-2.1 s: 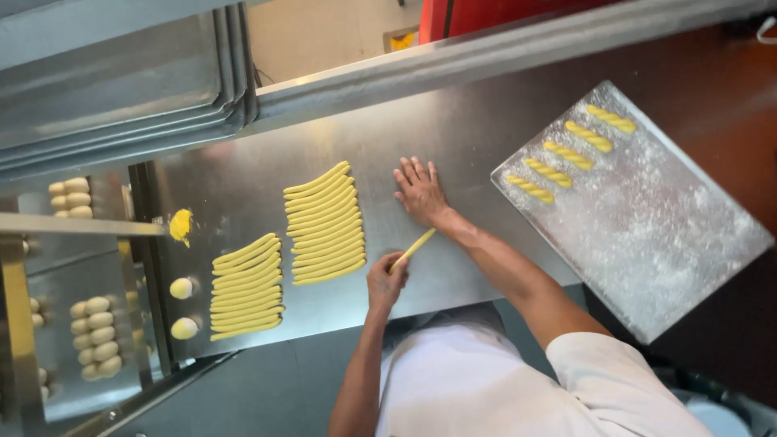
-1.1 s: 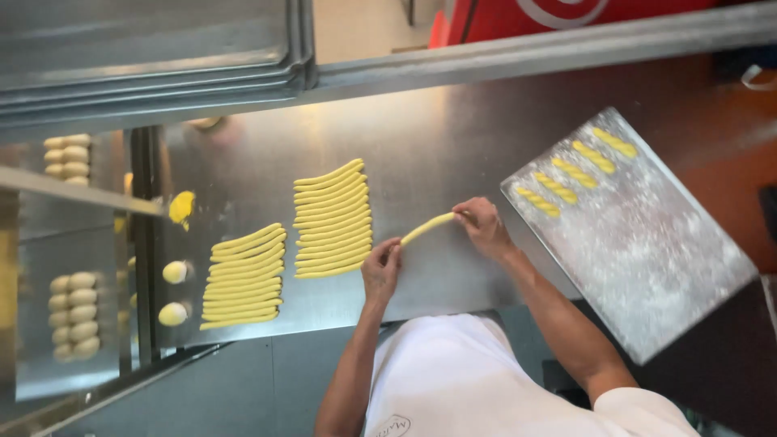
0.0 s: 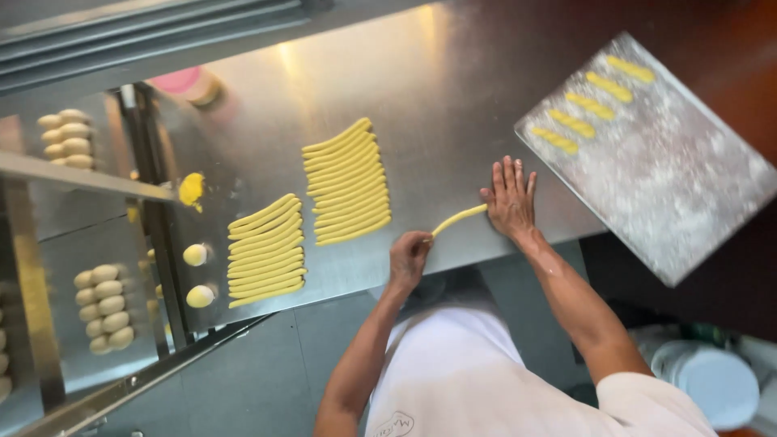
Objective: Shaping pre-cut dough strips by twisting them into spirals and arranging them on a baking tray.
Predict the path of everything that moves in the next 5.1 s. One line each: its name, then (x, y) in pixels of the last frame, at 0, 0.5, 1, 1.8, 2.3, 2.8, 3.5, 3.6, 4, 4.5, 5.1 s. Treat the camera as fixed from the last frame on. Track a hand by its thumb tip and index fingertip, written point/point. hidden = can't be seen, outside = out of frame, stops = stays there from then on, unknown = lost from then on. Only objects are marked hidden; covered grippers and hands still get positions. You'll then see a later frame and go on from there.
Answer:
yellow dough strip: (463, 215) (490, 231) (492, 237) (449, 227) (471, 212) (469, 211) (473, 211) (473, 211) (471, 212) (463, 212) (459, 212)
left hand: (430, 242)/(431, 236) (482, 278)/(490, 276) (505, 266)/(511, 257) (453, 224)/(452, 216) (448, 220)/(441, 218) (452, 217)/(447, 217) (443, 208)/(442, 213) (446, 207)/(442, 213) (439, 202)/(435, 211) (422, 223)/(426, 207) (440, 236)/(436, 209)
right hand: (482, 191)/(494, 166) (528, 246)/(525, 238) (509, 258)/(506, 247) (432, 235)/(454, 207) (491, 218)/(490, 199) (491, 208)/(485, 198) (511, 217)/(508, 210) (513, 216)/(510, 212) (516, 214)/(514, 212) (500, 207)/(499, 205) (489, 232)/(492, 226)

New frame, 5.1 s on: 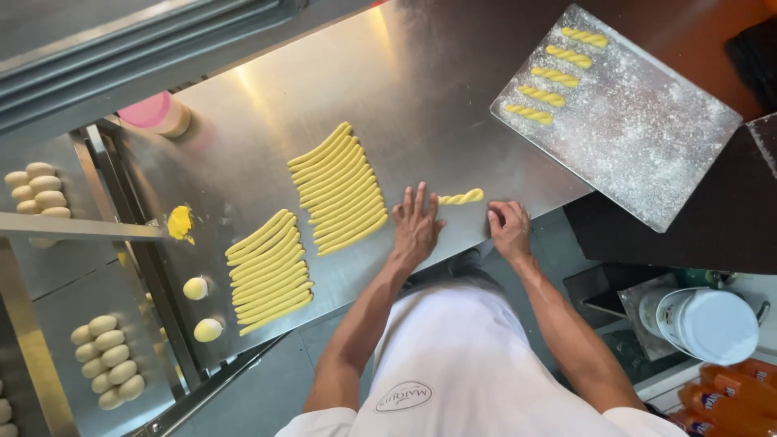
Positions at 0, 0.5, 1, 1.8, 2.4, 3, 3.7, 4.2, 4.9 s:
yellow dough strip: (458, 198) (447, 187) (450, 168) (471, 192) (479, 187) (585, 145) stops
left hand: (444, 223)/(436, 198) (444, 216)/(430, 192) (455, 173)/(415, 152) (455, 197)/(458, 190) (470, 185)/(475, 179) (589, 132)/(593, 123) (584, 131)/(587, 121) (555, 145)/(559, 137) (327, 310)/(316, 302)
right hand: (491, 211)/(492, 205) (449, 153)/(449, 136) (443, 125)/(435, 117) (491, 195)/(491, 185) (498, 191)/(495, 181) (616, 148)/(619, 137) (620, 147)/(622, 138) (603, 156)/(604, 148) (371, 238)/(384, 234)

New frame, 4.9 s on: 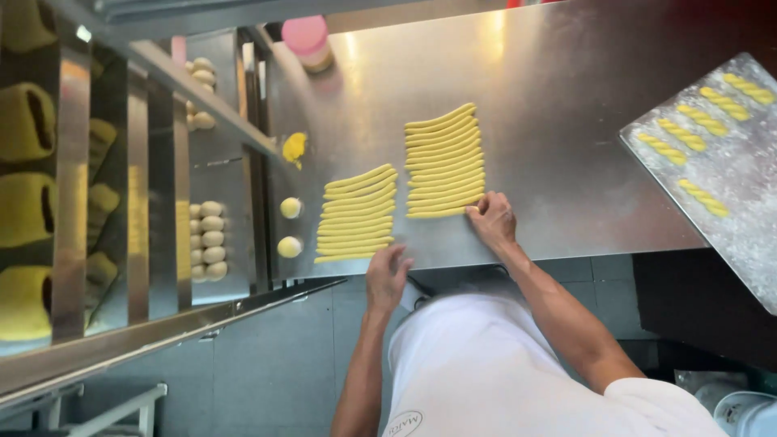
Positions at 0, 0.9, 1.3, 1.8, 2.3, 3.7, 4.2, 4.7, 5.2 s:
yellow dough strip: (442, 214) (557, 174) (545, 184) (555, 216) (541, 145) (573, 214) (591, 220) (600, 218) (571, 218)
left hand: (412, 259)/(403, 249) (546, 193)/(536, 189) (536, 194)/(533, 188) (534, 208)/(535, 193) (523, 160)/(519, 157) (551, 254)/(560, 249) (620, 259)/(626, 254) (608, 220)/(616, 214) (590, 208)/(591, 204)
right hand: (466, 211)/(480, 212) (591, 121)/(589, 105) (560, 139)/(569, 117) (588, 229)/(593, 221) (575, 121)/(569, 113) (614, 234)/(617, 219) (627, 250)/(629, 240) (631, 248)/(633, 227) (549, 216)/(570, 195)

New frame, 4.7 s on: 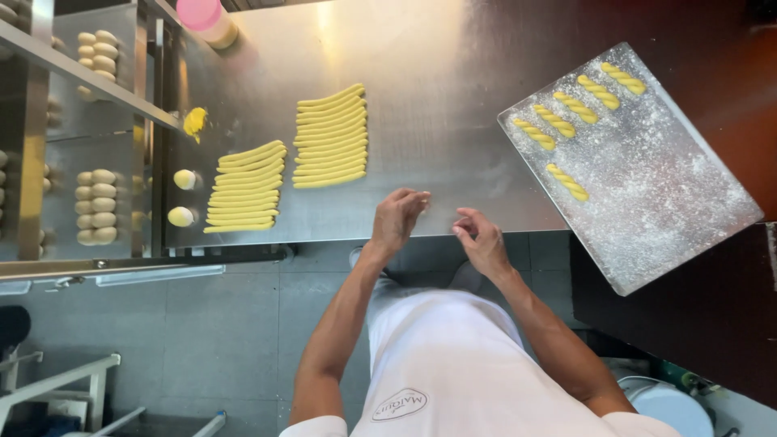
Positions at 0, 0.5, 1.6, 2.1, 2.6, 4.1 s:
yellow dough strip: (424, 200) (395, 199) (426, 182) (423, 185) (422, 185) (412, 182)
left hand: (423, 202)/(428, 196) (390, 188)/(389, 185) (403, 180)/(401, 181) (398, 180)/(397, 184) (396, 177)/(395, 185) (375, 192)/(382, 171)
right hand: (457, 230)/(459, 210) (385, 198)/(406, 178) (445, 186)/(442, 177) (440, 195)/(438, 179) (461, 211)/(457, 192) (453, 195)/(457, 193)

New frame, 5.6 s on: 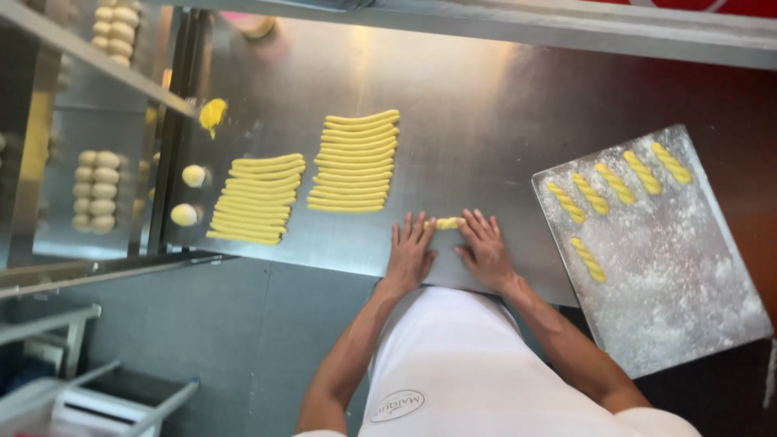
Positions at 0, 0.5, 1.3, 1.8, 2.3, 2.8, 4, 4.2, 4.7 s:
yellow dough strip: (448, 223) (454, 241) (597, 324) (650, 348) (642, 340) (642, 339) (628, 329) stops
yellow dough strip: (345, 209) (345, 209) (345, 209) (345, 209) (345, 209) (345, 209) (348, 206) (347, 208) (386, 205)
left hand: (434, 256)/(435, 221) (433, 240)/(437, 233) (576, 314)/(586, 313) (635, 333)/(647, 333) (623, 323)/(640, 321) (627, 321)/(642, 316) (282, 260)/(278, 249) (295, 236)/(293, 223) (366, 224)/(371, 216)
right hand: (455, 251)/(457, 221) (468, 253)/(472, 243) (600, 342)/(613, 332) (651, 367)/(662, 360) (650, 368)/(663, 360) (652, 365)/(660, 354) (363, 216)/(374, 205) (355, 219)/(357, 212) (399, 212)/(399, 197)

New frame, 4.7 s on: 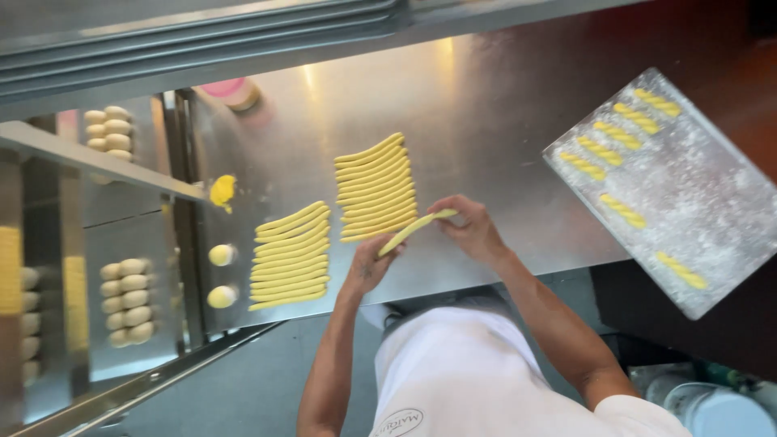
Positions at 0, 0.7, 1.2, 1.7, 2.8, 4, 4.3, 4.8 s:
yellow dough strip: (414, 226) (464, 207) (481, 247) (462, 174) (481, 234) (515, 251) (492, 251) (473, 252)
left hand: (404, 249)/(406, 239) (455, 218)/(452, 214) (443, 262)/(442, 248) (440, 199)/(438, 193) (455, 264)/(457, 258) (518, 264)/(524, 255) (509, 251)/(512, 244) (468, 244)/(460, 239)
right hand: (436, 224)/(433, 210) (457, 153)/(459, 131) (507, 266)/(510, 245) (494, 166)/(489, 162) (503, 212)/(516, 186) (538, 263)/(537, 243) (507, 271)/(509, 253) (484, 265)/(489, 251)

